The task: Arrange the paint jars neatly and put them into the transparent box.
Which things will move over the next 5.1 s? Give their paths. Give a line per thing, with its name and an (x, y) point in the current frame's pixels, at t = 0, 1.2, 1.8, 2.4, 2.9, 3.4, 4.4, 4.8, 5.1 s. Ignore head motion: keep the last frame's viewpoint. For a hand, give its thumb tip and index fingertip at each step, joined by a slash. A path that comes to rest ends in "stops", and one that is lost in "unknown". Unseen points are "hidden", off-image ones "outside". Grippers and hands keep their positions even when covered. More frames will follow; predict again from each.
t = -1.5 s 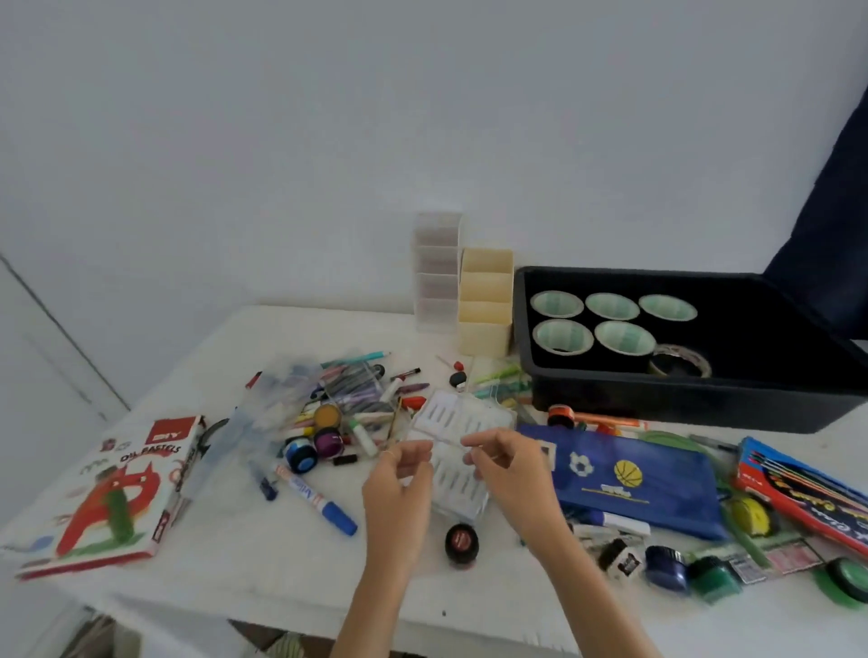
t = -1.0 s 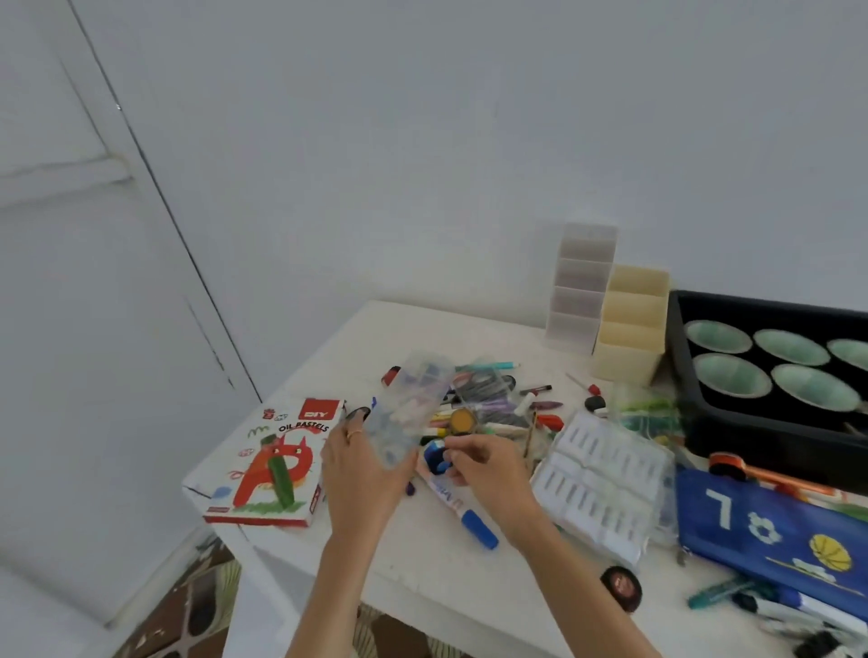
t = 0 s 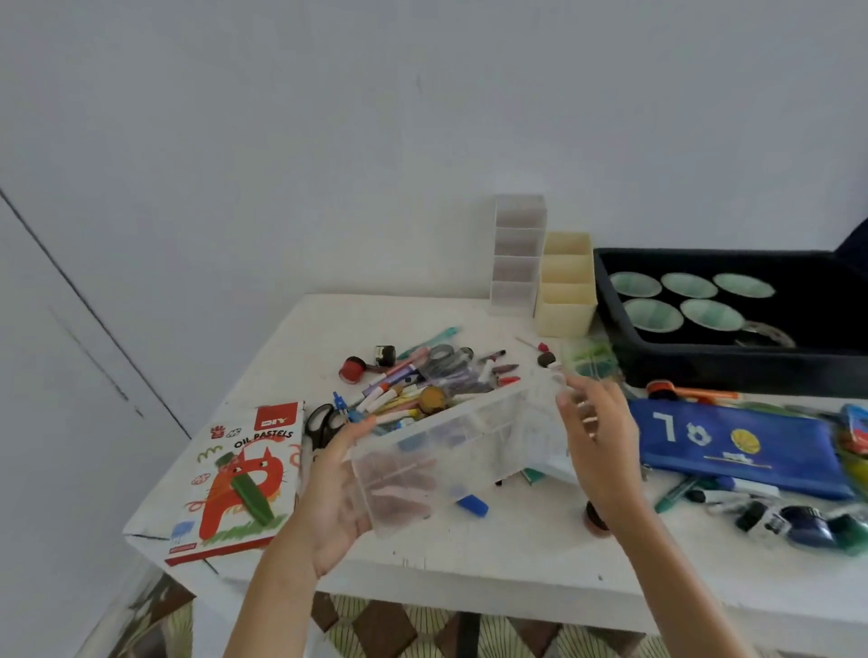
transparent storage box: (445, 454) (513, 526) (524, 527) (519, 526) (513, 524) (517, 526) (517, 527) (513, 523) (513, 521)
brown paint jar: (595, 520) (595, 520) (658, 477) (608, 504) stops
white paint jar: (762, 522) (762, 522) (762, 522) (762, 522) (720, 515) (673, 507) (617, 529) (613, 534) (617, 537)
left hand: (378, 424)/(420, 447) (420, 471)/(428, 477) (418, 472)/(427, 475) (418, 471)/(425, 478) (415, 473)/(423, 483) (414, 477)/(425, 489) (415, 479)/(427, 487) (413, 477)/(423, 485) (409, 428)/(404, 422)
right hand: (565, 392)/(561, 370) (621, 501)/(629, 501) (633, 478)/(645, 460) (598, 522)/(600, 491) (689, 499)/(675, 468) (653, 509)/(660, 490) (581, 518)/(620, 506) (607, 497)/(626, 488) (489, 436)/(482, 431)

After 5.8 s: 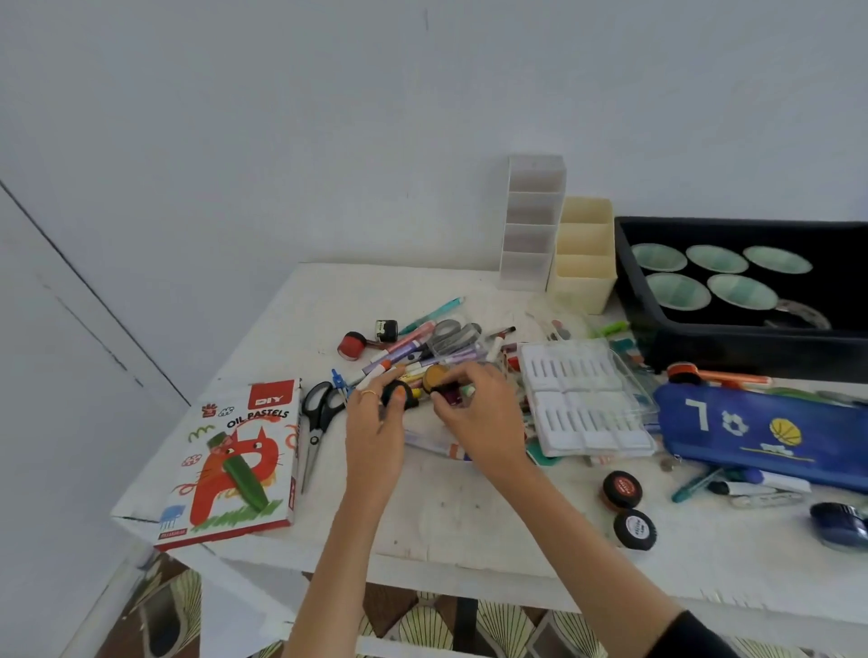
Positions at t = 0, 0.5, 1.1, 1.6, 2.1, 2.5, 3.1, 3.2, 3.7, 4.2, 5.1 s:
light blue paint jar: (399, 395) (494, 438) (529, 491) (552, 501) (596, 522) stops
purple paint jar: (449, 393) (582, 429) (588, 492) (585, 484) stops
left hand: (397, 384)/(400, 365) (515, 433)/(495, 414) (558, 499)/(530, 463) (578, 514)/(562, 474) (601, 521)/(590, 490) (593, 517)/(584, 488) (605, 509)/(589, 489) (607, 506)/(594, 483) (635, 519)/(600, 457) (581, 473)/(564, 428) (349, 336)/(344, 320)
right hand: (432, 393)/(437, 378) (572, 429)/(576, 400) (586, 510)/(577, 470) (578, 497)/(576, 447) (629, 481)/(584, 453) (635, 490)/(592, 458) (625, 488)/(610, 463) (626, 488)/(610, 461) (624, 487)/(602, 456) (620, 481)/(620, 458) (431, 387)/(417, 362)

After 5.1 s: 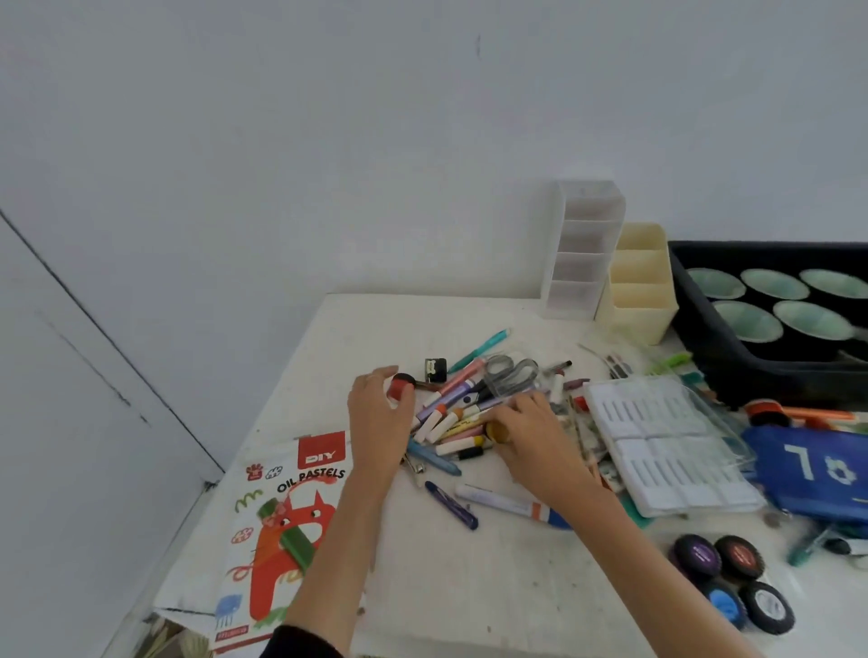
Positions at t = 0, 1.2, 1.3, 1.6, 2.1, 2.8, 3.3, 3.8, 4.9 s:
ochre yellow paint jar: (499, 430) (696, 536) (685, 560) (658, 564) (652, 556) stops
red paint jar: (400, 387) (597, 505) (597, 513) (594, 512) (607, 523) (700, 572) (677, 601) stops
left hand: (406, 381)/(398, 363) (627, 513)/(595, 484) (632, 520)/(597, 488) (630, 521)/(595, 490) (649, 545)/(603, 495) (634, 551)/(632, 500) (616, 541)/(638, 521) (609, 542)/(637, 520) (436, 376)/(451, 349)
right hand: (498, 434)/(480, 407) (694, 561)/(702, 515) (684, 584)/(682, 546) (666, 577)/(636, 530) (654, 568)/(629, 513) (692, 591)/(692, 544) (680, 613)/(653, 566) (662, 584)/(647, 547) (637, 509)/(635, 492)

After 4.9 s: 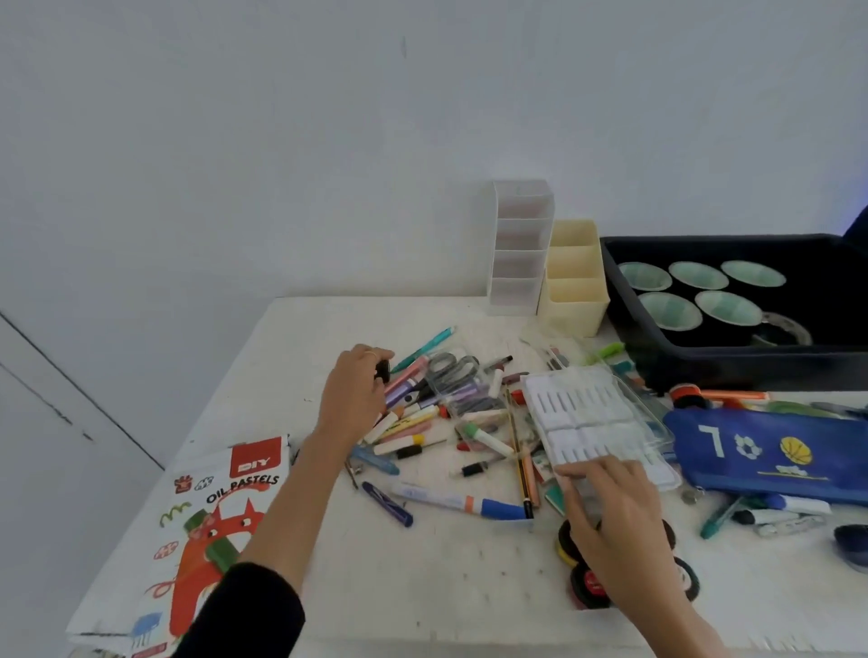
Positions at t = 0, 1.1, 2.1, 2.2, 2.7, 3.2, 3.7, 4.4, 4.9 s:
black paint jar: (381, 369) (542, 548) (539, 539) stops
dark blue paint jar: (853, 545) (853, 545) (853, 545) (853, 545) (853, 545) (855, 537) (844, 543) (523, 519) (462, 540)
dark green paint jar: outside outside outside outside outside outside outside (614, 536) (509, 543)
left hand: (373, 377)/(389, 350) (561, 568)/(572, 526) (564, 567)/(548, 504) (558, 567)/(540, 493) (764, 533)/(787, 512) outside/(845, 496) outside (554, 541)/(530, 501) (483, 564)/(473, 526)
right hand: (563, 496)/(561, 481) (647, 525)/(622, 504) (631, 531)/(616, 524) (637, 519)/(618, 514) (860, 557)/(849, 522) outside outside (595, 559)/(616, 515) (511, 569)/(498, 528)

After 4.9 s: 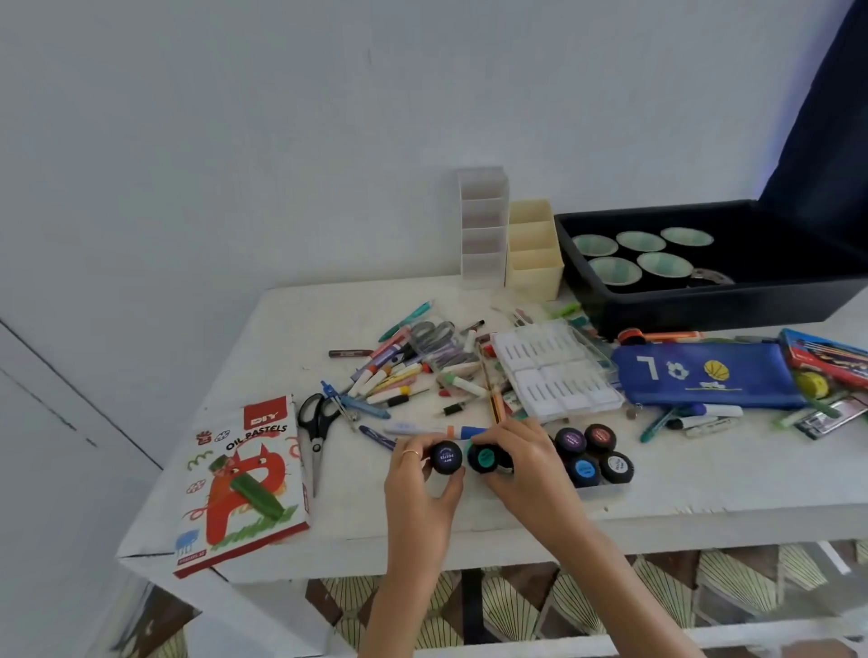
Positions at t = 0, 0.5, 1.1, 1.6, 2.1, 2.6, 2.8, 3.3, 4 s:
white slotted tray in clear case: (556, 369) (556, 369) (556, 369) (556, 369) (549, 365) (494, 323) (399, 329) (340, 355) (348, 358)
small clear plastic lid: (442, 347) (442, 347) (442, 347) (442, 347) (439, 343) (360, 326) (306, 359) (280, 366) hidden
left hand: (462, 467)/(451, 436) (462, 470)/(450, 435) (465, 456)/(448, 424) (477, 386)/(460, 368) (446, 376)/(435, 367) (337, 362)/(335, 348) (278, 368)/(274, 365) (280, 392)/(267, 379) (391, 347)/(399, 333)
right hand: (487, 476)/(474, 443) (486, 497)/(473, 449) (480, 458)/(468, 418) (621, 366)/(641, 373) (593, 357)/(594, 375) (539, 327)/(538, 336) (445, 324)/(444, 333) (377, 341)/(380, 354) (457, 354)/(445, 350)

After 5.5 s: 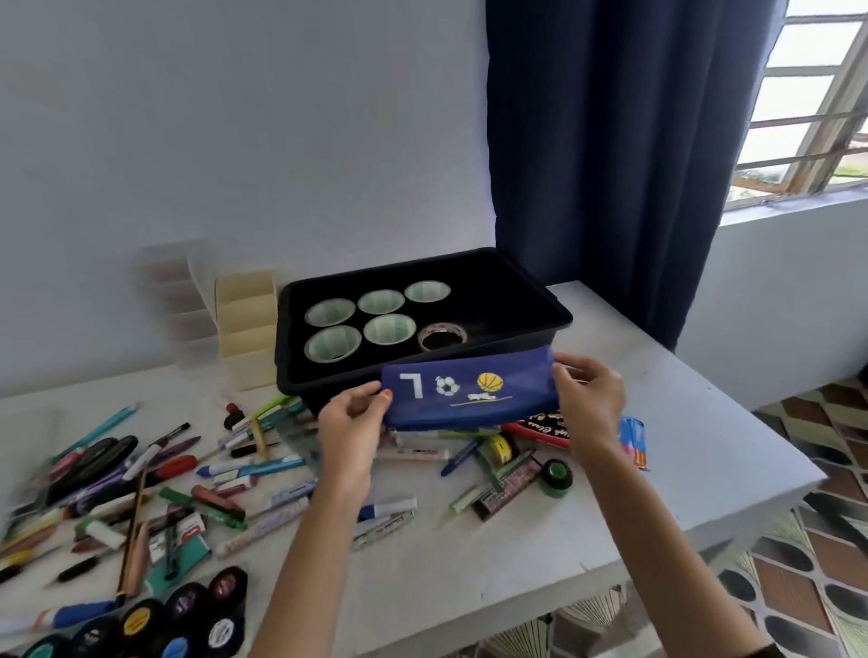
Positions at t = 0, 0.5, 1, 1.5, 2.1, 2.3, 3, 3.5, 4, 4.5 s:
lemon yellow paint jar: (500, 448) (500, 448) (501, 445) (377, 473) outside outside outside outside outside outside
light green paint jar: (555, 476) (555, 476) (551, 479) (456, 481) (109, 649) outside outside outside outside outside
blue pencil pouch: (469, 388) (530, 394) (525, 388) stops
left hand: (385, 391)/(380, 384) (479, 418)/(464, 384) (514, 445)/(498, 405) (404, 476)/(371, 448) outside outside outside outside outside (177, 503)/(192, 481)
right hand: (559, 364)/(555, 354) (595, 403)/(595, 376) (547, 500)/(535, 464) (444, 494)/(442, 460) outside/(109, 615) outside outside/(57, 640) outside/(66, 650) outside/(58, 651) (302, 468)/(301, 471)

